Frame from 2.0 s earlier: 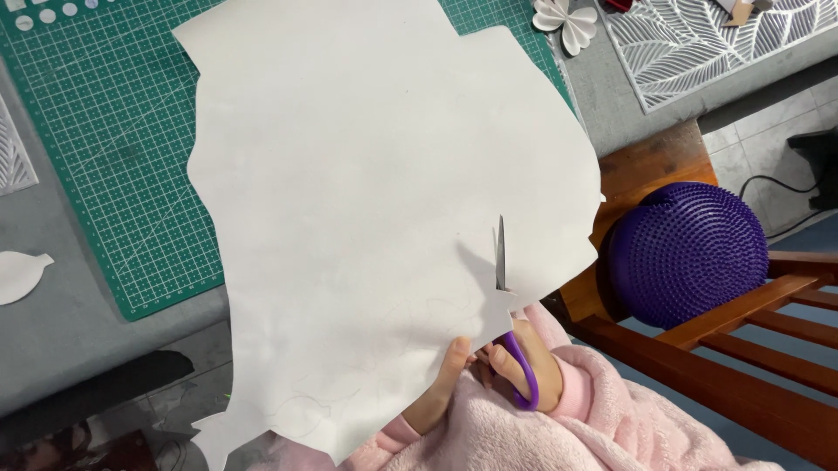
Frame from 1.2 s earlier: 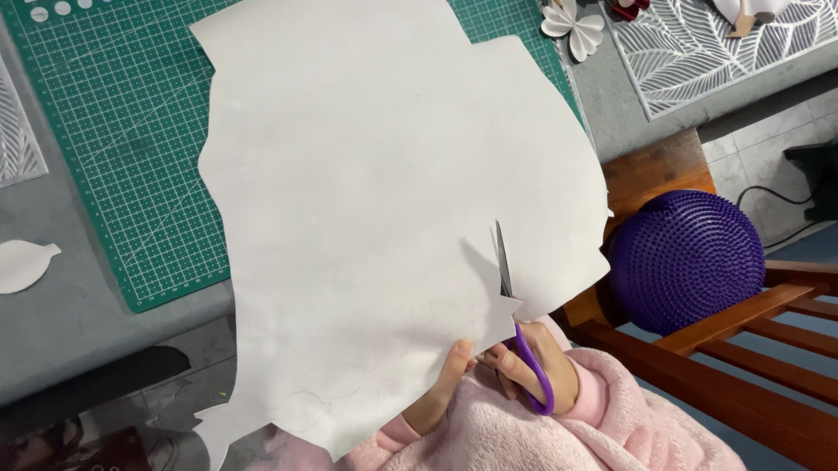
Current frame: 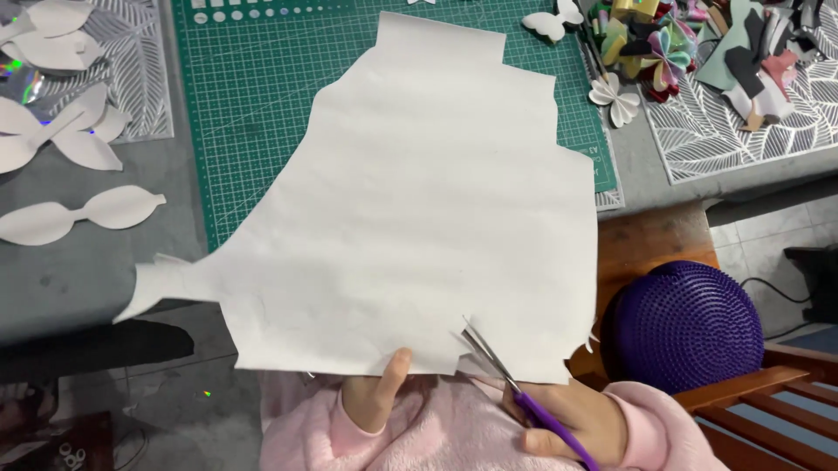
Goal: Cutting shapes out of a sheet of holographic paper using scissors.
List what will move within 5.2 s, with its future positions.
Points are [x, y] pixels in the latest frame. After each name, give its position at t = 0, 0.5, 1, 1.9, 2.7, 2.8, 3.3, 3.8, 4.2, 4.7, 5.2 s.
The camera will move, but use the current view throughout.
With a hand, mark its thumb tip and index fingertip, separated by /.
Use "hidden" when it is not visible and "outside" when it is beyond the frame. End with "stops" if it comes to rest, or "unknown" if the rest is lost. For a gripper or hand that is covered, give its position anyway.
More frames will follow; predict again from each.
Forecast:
purple-handled scissors: [519, 392] [694, 82] outside [598, 293] [493, 349] [487, 347] [485, 341] [493, 337] stops
large white-backed holographic sheet: [412, 222] [408, 199] [398, 207] [402, 211] [405, 211] [403, 213] [401, 211] [403, 211] stops
left hand: [406, 361]/[405, 338] [436, 349]/[438, 332] [428, 336]/[445, 317] [428, 332]/[436, 330] [435, 345]/[441, 345] [436, 346]/[443, 342] [436, 345]/[447, 363] [439, 352]/[440, 349] [439, 353]/[442, 352] [441, 353]/[442, 344] [443, 354]/[444, 351]
right hand: [529, 435]/[525, 410] [630, 129]/[671, 96] outside [580, 325]/[582, 292] [519, 377]/[525, 381] [511, 372]/[519, 376] [501, 358]/[522, 370] [520, 363]/[538, 359] [522, 368]/[542, 359] [514, 370]/[532, 360] [518, 375]/[537, 357]

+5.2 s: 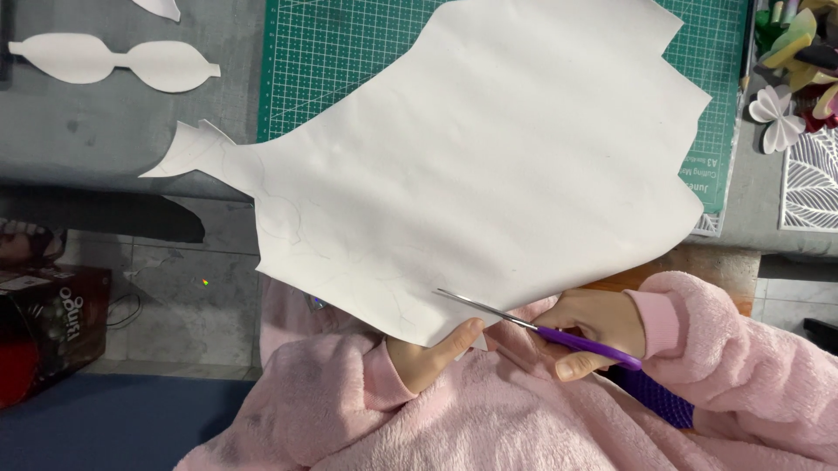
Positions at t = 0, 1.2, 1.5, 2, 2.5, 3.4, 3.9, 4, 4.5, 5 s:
purple-handled scissors: [537, 330] [510, 340] [514, 342] [518, 345] [519, 345] [519, 346] [522, 344] [533, 341] [557, 324] [557, 319]
large white-backed holographic sheet: [486, 170] [489, 168] [491, 168] [499, 170] [503, 172] [506, 175] [504, 174] [503, 178] [509, 178] [510, 178]
left hand: [476, 327]/[474, 324] [483, 320]/[482, 317] [487, 321]/[486, 320] [494, 322]/[494, 326] [498, 325]/[499, 329] [497, 330]/[500, 332] [497, 331]/[498, 328] [497, 333]/[499, 329] [495, 333]/[503, 336] [489, 333]/[497, 330]
right hand: [558, 380]/[573, 364] [513, 392]/[492, 377] [513, 389]/[493, 375] [511, 390]/[494, 381] [511, 390]/[495, 380] [508, 389]/[506, 390] [521, 392]/[520, 396] [549, 395]/[531, 389] [590, 359]/[577, 320] [589, 355]/[602, 361]

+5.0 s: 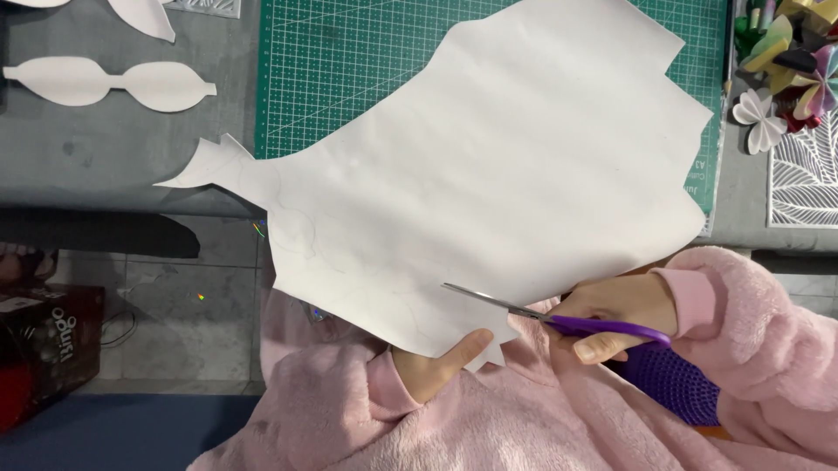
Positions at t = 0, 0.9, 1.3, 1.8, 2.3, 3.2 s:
purple-handled scissors: [550, 319] [545, 319] [534, 326] [526, 335] [526, 338] [517, 333]
large white-backed holographic sheet: [498, 183] [500, 183] [499, 185] [502, 190] [507, 188] [515, 195]
left hand: [485, 337]/[492, 334] [487, 342]/[487, 340] [409, 399]/[370, 367] [426, 385]/[436, 330] [412, 400]/[373, 361] [434, 377]/[435, 323]
right hand: [583, 354]/[597, 359] [576, 359]/[569, 347] [564, 360]/[529, 331] [553, 384]/[564, 370] [552, 387]/[543, 378] [525, 390]/[487, 370]

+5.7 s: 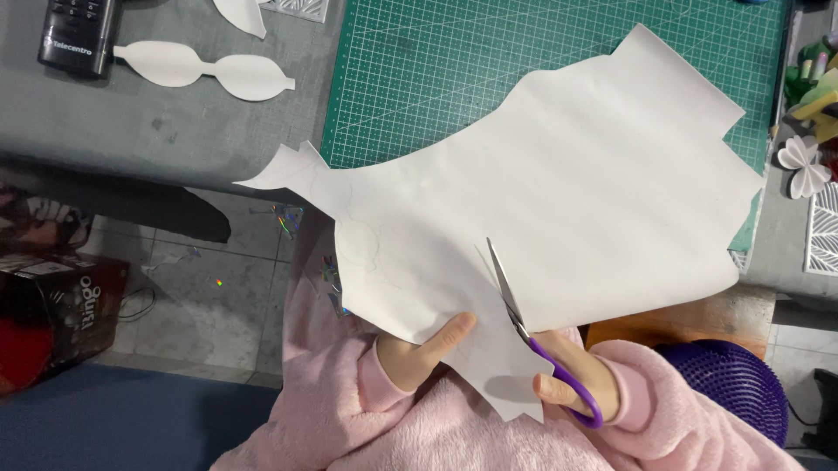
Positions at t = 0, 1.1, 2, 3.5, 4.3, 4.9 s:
purple-handled scissors: [528, 338] [542, 323] [539, 320] [530, 308] [532, 296] [525, 292]
large white-backed holographic sheet: [545, 216] [529, 214] [521, 220] [513, 226] stops
left hand: [452, 366]/[463, 316] [449, 370]/[462, 313] [434, 377]/[458, 326] [396, 362]/[433, 328] [379, 368]/[415, 324] [386, 374]/[421, 339]
right hand: [534, 439]/[548, 435] [562, 372]/[560, 366] [562, 373]/[577, 357] [558, 366]/[572, 340] [565, 359]/[586, 316] [565, 360]/[583, 308]

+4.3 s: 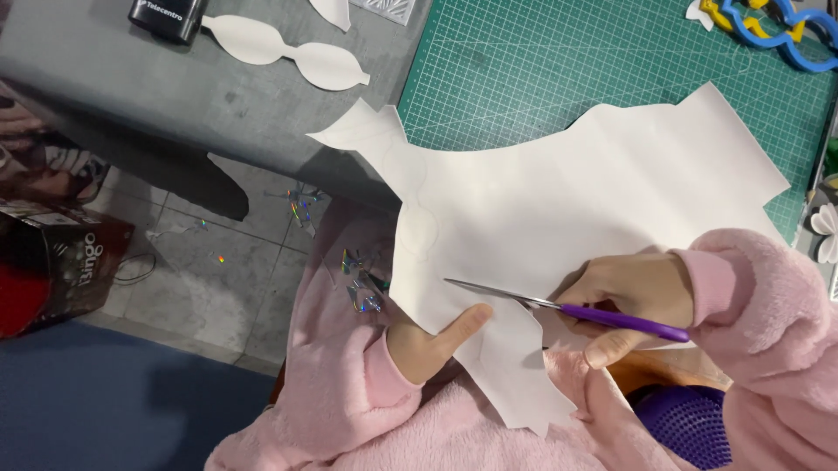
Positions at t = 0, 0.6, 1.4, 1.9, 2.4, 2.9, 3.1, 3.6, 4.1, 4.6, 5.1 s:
purple-handled scissors: [562, 309] [556, 304] [551, 304] [544, 315] [531, 323] [510, 329] [507, 331] [500, 332] [499, 332] [500, 328] [505, 324]
large white-backed holographic sheet: [585, 222] [588, 222] [589, 220] [593, 224] [598, 232] [598, 234] [604, 233] [603, 239] [611, 241] [613, 241] [607, 236]
left hand: [429, 343]/[477, 302] [439, 348]/[486, 313] [465, 313]/[459, 268] [474, 311]/[464, 267] [476, 312]/[466, 270] [425, 355]/[394, 297] [423, 357]/[393, 302] [422, 378]/[386, 326] [428, 363]/[424, 315] [432, 362]/[412, 305] [421, 370]/[405, 312]
right hand: [593, 370]/[610, 336] [592, 371]/[609, 327] [587, 369]/[599, 336] [584, 376]/[573, 355] [544, 383]/[518, 376] [517, 383]/[485, 378] [511, 389]/[483, 366] [489, 391]/[475, 368] [489, 390]/[471, 358] [493, 382]/[480, 355] [509, 403]/[492, 358]

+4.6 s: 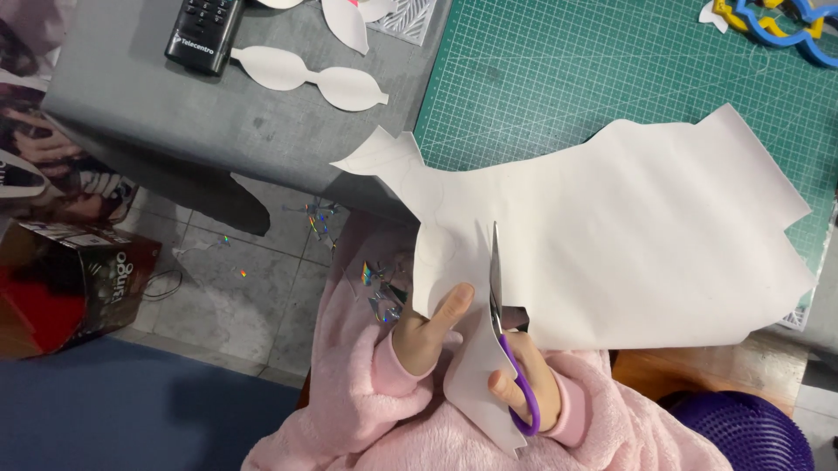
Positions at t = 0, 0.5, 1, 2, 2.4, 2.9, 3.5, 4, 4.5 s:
purple-handled scissors: [501, 332] [504, 329] [505, 326] [509, 323] [511, 322] [516, 318] [526, 310] [518, 304] [514, 302]
large white-backed holographic sheet: [605, 243] [601, 239] [600, 241] [600, 236] [598, 233] stops
left hand: [431, 367]/[407, 311] [421, 376]/[403, 318] [422, 299]/[414, 273] [468, 275]/[450, 284] [465, 276]/[449, 295] [470, 277]/[453, 288] [463, 272]/[431, 302] [461, 276]/[442, 302] [465, 285]/[418, 308]
right hand: [494, 387]/[484, 360] [508, 407]/[493, 363] [501, 374]/[489, 351] [522, 379]/[520, 366] [524, 384]/[529, 366] [532, 382]/[538, 364] [553, 378]/[544, 359] [544, 372]/[544, 343] [536, 368]/[532, 337]

